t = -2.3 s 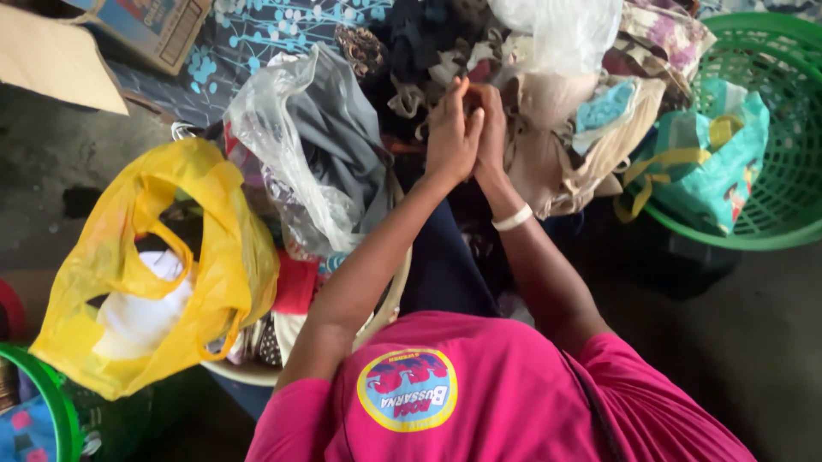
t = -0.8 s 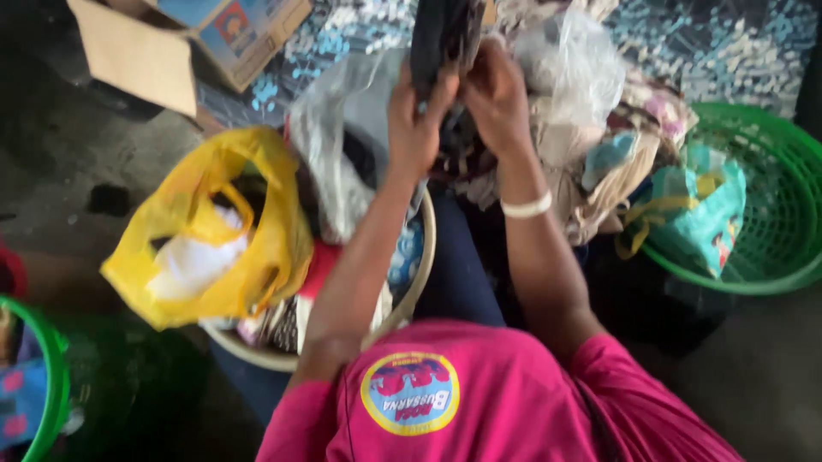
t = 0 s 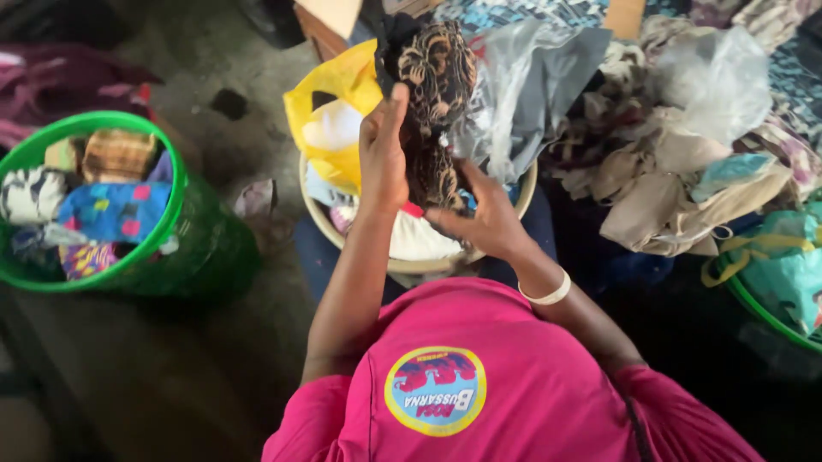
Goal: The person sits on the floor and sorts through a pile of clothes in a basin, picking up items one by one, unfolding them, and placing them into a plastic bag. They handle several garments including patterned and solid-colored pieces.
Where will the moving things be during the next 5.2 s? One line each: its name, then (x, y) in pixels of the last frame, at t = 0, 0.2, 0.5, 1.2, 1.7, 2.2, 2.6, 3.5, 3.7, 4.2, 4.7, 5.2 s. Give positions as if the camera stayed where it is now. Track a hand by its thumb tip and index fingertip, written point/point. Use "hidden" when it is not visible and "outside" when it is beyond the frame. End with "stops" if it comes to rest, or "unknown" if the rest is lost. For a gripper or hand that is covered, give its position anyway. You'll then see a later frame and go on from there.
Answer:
black and beige lace bra: (433, 109) (434, 123) (442, 170) (422, 220) (413, 207) (448, 186) stops
clear and grey plastic bag: (527, 96) (527, 96) (527, 96) (527, 96) (504, 107) (541, 122) (560, 134) (522, 159) (489, 169) (491, 165) (494, 141) (486, 142)
left hand: (398, 95)/(414, 107) (446, 145)/(419, 89) (452, 173)/(439, 169) (428, 184)/(398, 211) (399, 191)/(379, 189) (467, 144)/(450, 110) (480, 151)/(448, 107) (430, 151)/(445, 147) (411, 158)/(425, 144) (423, 179)/(416, 169) (416, 138)/(413, 157) (399, 117)/(410, 117)
right hand: (436, 217)/(442, 167) (457, 189)/(458, 162) (440, 239)/(452, 214) (488, 155)/(523, 122) (513, 128)/(517, 116) (529, 29)/(516, 37) (504, 92)/(483, 62) (494, 148)/(536, 95) (529, 128)/(522, 121) (534, 132)/(515, 115) (530, 159)/(559, 151) (566, 151)/(553, 148)

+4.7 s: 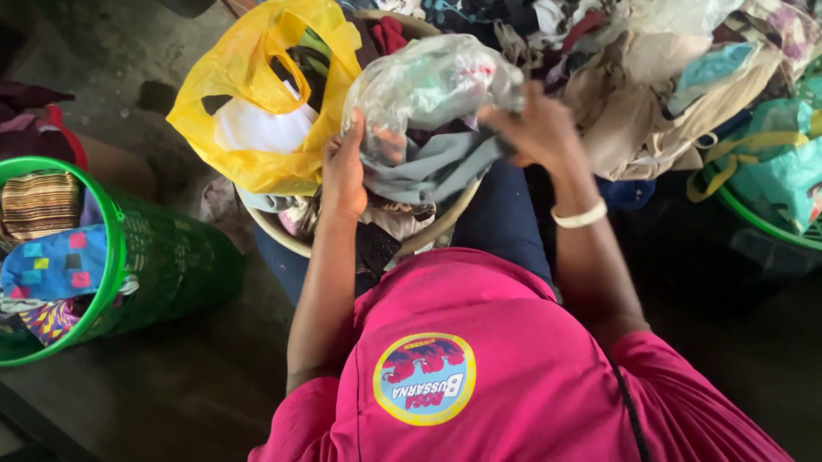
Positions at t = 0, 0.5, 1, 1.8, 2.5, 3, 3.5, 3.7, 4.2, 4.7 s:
black and beige lace bra: (383, 225) (383, 225) (383, 225) (383, 225) (383, 225) (349, 207) (299, 171) (321, 154) (244, 153) (292, 198)
clear and grey plastic bag: (430, 115) (427, 113) (415, 114) (427, 109) (435, 106) (459, 105) stops
left hand: (351, 122)/(356, 141) (326, 101)/(341, 97) (382, 144)/(359, 118) (388, 92)/(380, 60) (403, 147)/(403, 124) (351, 223)/(320, 216) (290, 129)/(278, 124) (295, 129)/(278, 122) (241, 68)/(214, 44) (299, 107)/(316, 71)
right hand: (484, 113)/(516, 92) (528, 87)/(513, 85) (428, 77)/(415, 62) (430, 191)/(428, 181) (449, 140)/(441, 120) (415, 203)/(393, 167) (474, 90)/(450, 60) (474, 85)/(480, 64) (392, 275)/(388, 273) (369, 198)/(363, 148)

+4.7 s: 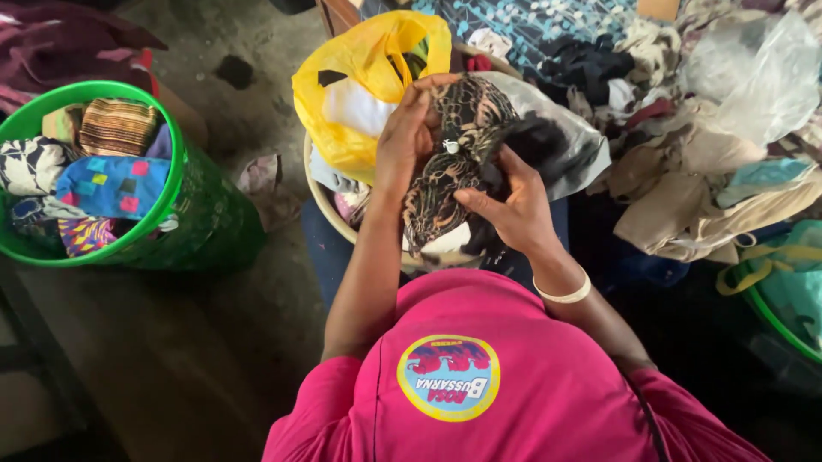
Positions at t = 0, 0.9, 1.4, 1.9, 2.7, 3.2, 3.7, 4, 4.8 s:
black and beige lace bra: (456, 154) (486, 187) (475, 207) (466, 210) (464, 218) (467, 214) (471, 213) (473, 214) (485, 172)
left hand: (423, 101)/(446, 77) (490, 185)/(477, 173) (475, 209)/(460, 195) (465, 198)/(456, 184) (459, 193)/(459, 192) (459, 187)/(464, 195) (462, 179)/(464, 190) (475, 193)/(469, 192) (478, 128)/(480, 119)
right hand: (459, 196)/(467, 151) (503, 160)/(489, 151) (462, 158)/(472, 181) (470, 175)/(467, 169) (465, 199)/(460, 184) (474, 194)/(464, 183) (477, 185)/(470, 181) (479, 184)/(472, 181) (483, 123)/(481, 108)

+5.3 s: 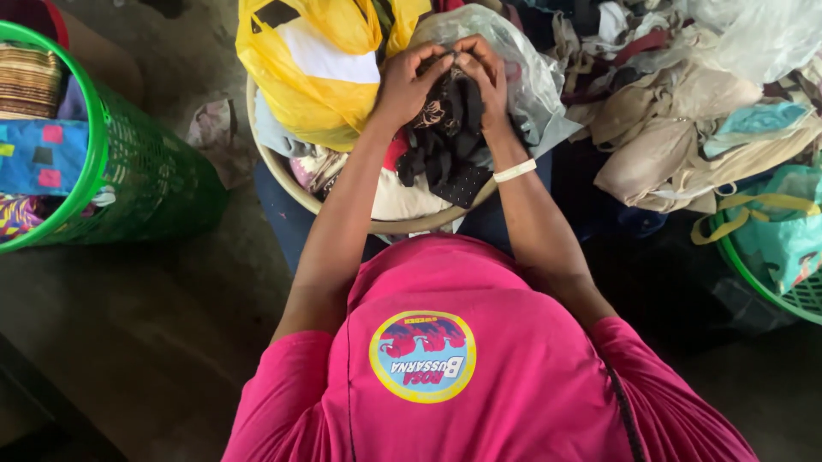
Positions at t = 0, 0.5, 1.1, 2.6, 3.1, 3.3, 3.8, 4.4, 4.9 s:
left hand: (451, 61)/(450, 54) (450, 68)/(452, 63) (445, 77)/(446, 78) (453, 92)/(448, 83) (453, 92)/(448, 82) (454, 93)/(449, 83) (455, 93)/(450, 83) (446, 90)/(444, 92) (446, 97)/(444, 90)
right hand: (463, 57)/(454, 56) (454, 71)/(457, 61) (444, 82)/(467, 56) (462, 79)/(460, 79) (458, 79)/(457, 79) (462, 77)/(458, 76) (464, 80)/(464, 74) (444, 96)/(461, 74) (440, 98)/(462, 65)

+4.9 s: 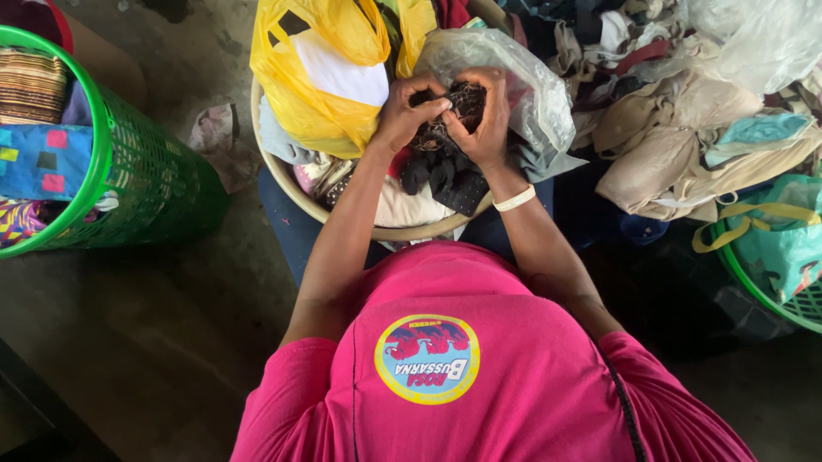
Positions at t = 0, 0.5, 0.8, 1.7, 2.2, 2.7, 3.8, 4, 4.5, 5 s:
left hand: (446, 107)/(444, 101) (437, 106)/(444, 96) (435, 105)/(441, 98) (448, 107)/(446, 101) (447, 101)/(446, 93) (427, 85)/(432, 77) (431, 120)/(435, 106) (431, 120)/(435, 107) (425, 113)/(426, 95) (426, 113)/(426, 95)
right hand: (441, 109)/(463, 77) (443, 108)/(462, 80) (449, 104)/(457, 85) (464, 92)/(456, 84) (470, 88)/(455, 86) (426, 129)/(466, 92) (495, 102)/(477, 109) (497, 105)/(478, 110) (438, 139)/(478, 120) (443, 130)/(471, 123)

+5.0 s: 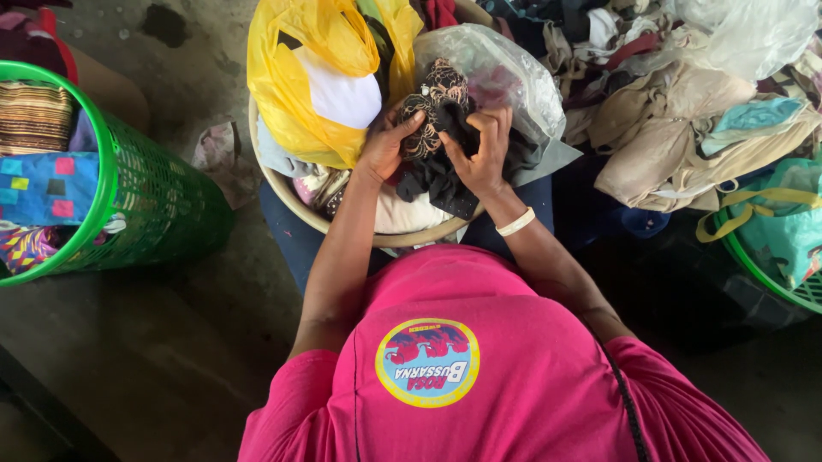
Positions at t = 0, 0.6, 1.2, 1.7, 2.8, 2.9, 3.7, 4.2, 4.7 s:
black and beige lace bra: (438, 118) (437, 120) (447, 99) (436, 93) (468, 86) (466, 86) (461, 95) (451, 100) (443, 104)
left hand: (421, 116)/(421, 97) (423, 119)/(424, 98) (417, 110)/(420, 93) (385, 81)/(401, 81) (399, 105)/(415, 110) (384, 97)/(411, 102) (351, 99)/(372, 108) (343, 90)/(373, 84) (313, 83)/(351, 83)
right hand: (437, 131)/(465, 123) (465, 121)/(467, 109) (487, 72)/(488, 84) (481, 86)/(470, 79) (526, 60)/(520, 55) (522, 67)/(515, 61) (531, 72)/(526, 55) (515, 83)/(511, 63) (492, 102)/(490, 80)

